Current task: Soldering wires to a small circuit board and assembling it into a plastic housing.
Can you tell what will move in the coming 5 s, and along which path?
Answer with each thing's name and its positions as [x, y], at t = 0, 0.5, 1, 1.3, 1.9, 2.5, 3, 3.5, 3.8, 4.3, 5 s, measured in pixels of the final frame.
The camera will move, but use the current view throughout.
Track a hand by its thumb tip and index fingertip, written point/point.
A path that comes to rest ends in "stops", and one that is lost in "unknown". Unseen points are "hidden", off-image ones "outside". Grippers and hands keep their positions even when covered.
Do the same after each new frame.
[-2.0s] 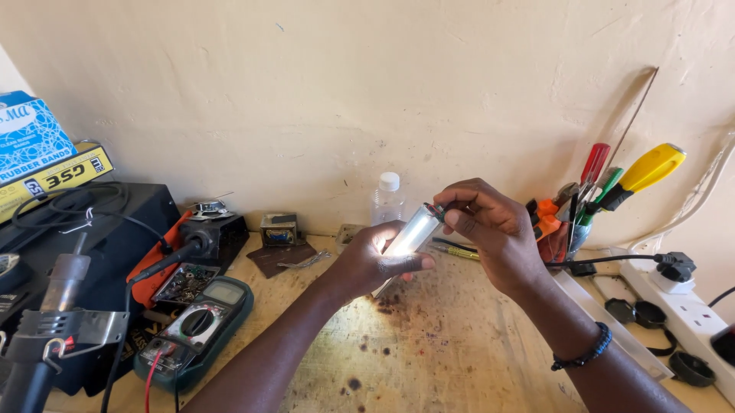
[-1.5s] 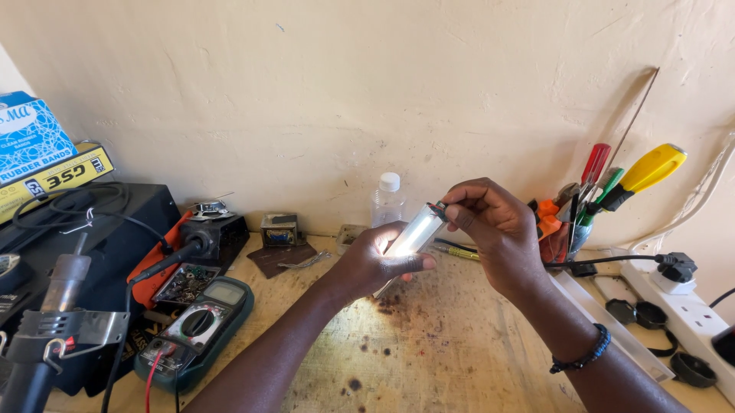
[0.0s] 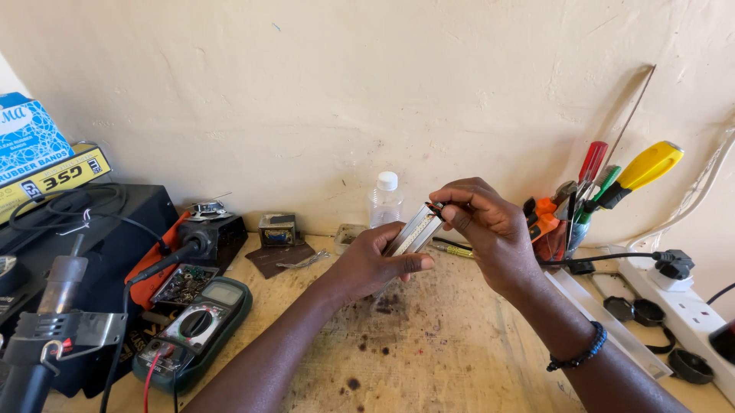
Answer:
aluminium LED light bar with wired circuit board: [407, 245] [406, 246] [407, 246] [408, 246] [406, 253] [399, 267] [400, 267] [405, 268] [403, 268] [406, 273] [401, 278]
left hand: [431, 264]/[428, 245] [432, 263]/[425, 251] [432, 263]/[426, 251] [433, 262]/[426, 251] [432, 259]/[425, 259] [425, 248]/[425, 267] [421, 247]/[428, 258] [417, 253]/[418, 230] [414, 246]/[429, 237] [417, 250]/[426, 237] [413, 251]/[428, 244]
right hand: [445, 207]/[436, 197] [447, 208]/[438, 200] [450, 205]/[443, 198] [448, 204]/[441, 197] [451, 200]/[443, 191] [444, 212]/[434, 201] [440, 217]/[427, 212] [428, 239]/[418, 232] [436, 218]/[434, 210] [408, 298]/[387, 247] [407, 299]/[390, 269]

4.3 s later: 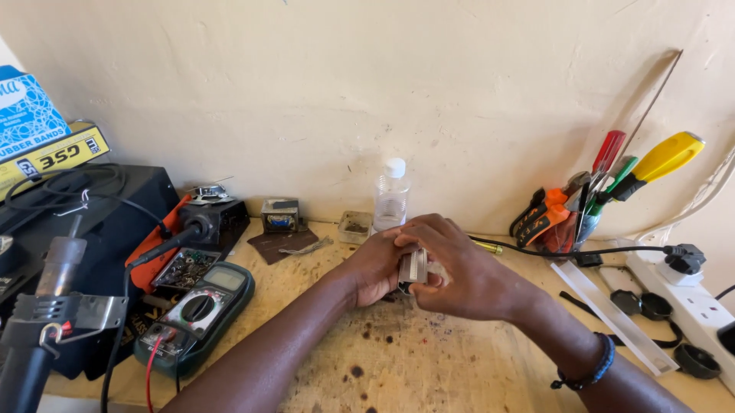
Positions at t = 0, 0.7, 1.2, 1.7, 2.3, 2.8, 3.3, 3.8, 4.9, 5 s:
aluminium LED light bar with wired circuit board: [413, 264] [409, 269] [407, 272] [423, 254] [423, 257] [413, 249] [414, 253] [397, 278] [405, 299] [404, 299]
left hand: [425, 241]/[434, 228] [420, 242]/[435, 235] [422, 248]/[439, 237] [413, 241]/[424, 216] [433, 247]/[443, 226] [425, 251]/[436, 226] [419, 253]/[436, 229] [421, 268]/[420, 268] [435, 290]/[430, 289] [434, 287]/[429, 290]
right hand: [416, 290]/[395, 237] [414, 290]/[398, 260] [411, 298]/[394, 250] [402, 303]/[395, 277] [471, 192]/[459, 192] [469, 206]/[462, 194] [462, 214]/[454, 201] [462, 213]/[453, 215] [641, 301]/[632, 278] [656, 302]/[624, 274]

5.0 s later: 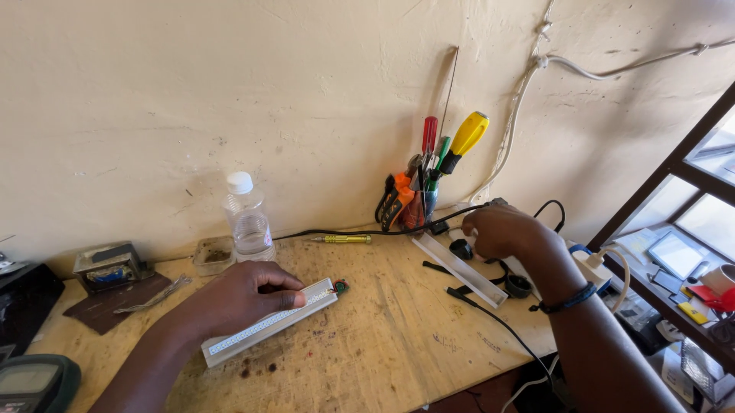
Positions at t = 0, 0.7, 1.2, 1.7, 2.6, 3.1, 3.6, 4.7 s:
aluminium LED light bar with wired circuit board: [271, 322] [261, 330] [254, 328] [258, 329] stops
black plastic end cap: [461, 249] [433, 234] [345, 278] stops
black end cap with switch slot: [438, 227] hidden hidden [436, 229] [305, 236] [302, 240] [302, 246] [291, 245]
small grey switch piece: hidden hidden hidden hidden hidden [289, 238] hidden [264, 242]
left hand: [307, 297]/[306, 300] [301, 303]/[296, 310] [295, 296]/[299, 298] [298, 293]/[299, 300] [291, 287]/[299, 290] [284, 260]/[280, 237] [286, 254]/[292, 241] [272, 234]/[282, 236]
right hand: [487, 251]/[465, 234] [442, 250]/[423, 222] [426, 248]/[440, 246] [446, 232]/[442, 233] [317, 235]/[303, 234] [311, 239]/[291, 238] [308, 242]/[291, 250] [294, 241]/[278, 240]

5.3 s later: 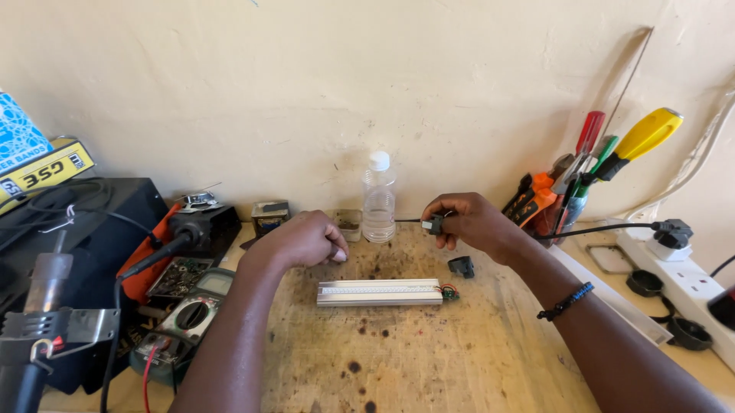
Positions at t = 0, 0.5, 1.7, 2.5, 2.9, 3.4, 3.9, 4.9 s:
black end cap with switch slot: [433, 225] [435, 228] [426, 252] [420, 259] [418, 261] [413, 264] [411, 262] [415, 251]
left hand: [344, 259]/[351, 256] [342, 249]/[350, 242] [332, 277]/[339, 260] [325, 252]/[328, 246] [322, 249]/[326, 243] [321, 249]/[327, 245] [324, 254]/[330, 250] [348, 247]/[350, 245]
right hand: [446, 225]/[428, 219] [446, 229]/[422, 222] [429, 264]/[426, 248] [424, 275]/[421, 254] [424, 276]/[419, 255] [418, 278]/[413, 257] [415, 272]/[410, 253] [415, 258]/[411, 241]

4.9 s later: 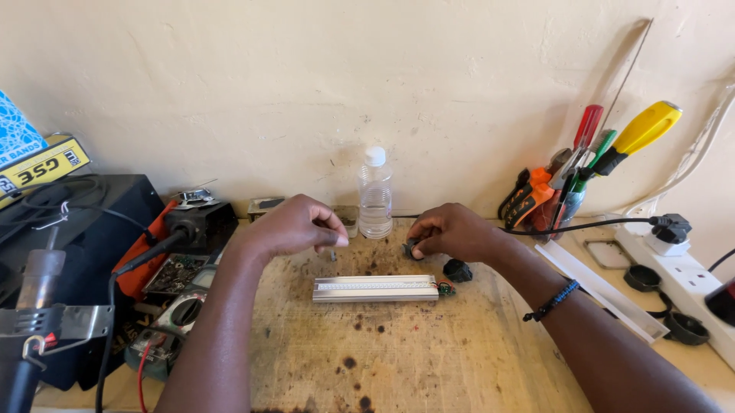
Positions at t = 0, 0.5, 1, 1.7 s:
black end cap with switch slot: [412, 248] [440, 251] [435, 230] [434, 209]
left hand: [344, 244]/[346, 242] [407, 320]/[405, 280] [409, 315]/[403, 281] [407, 308]/[406, 275]
right hand: [412, 255]/[408, 238] [443, 257]/[435, 246] [437, 233]/[425, 221] [446, 215]/[424, 201]

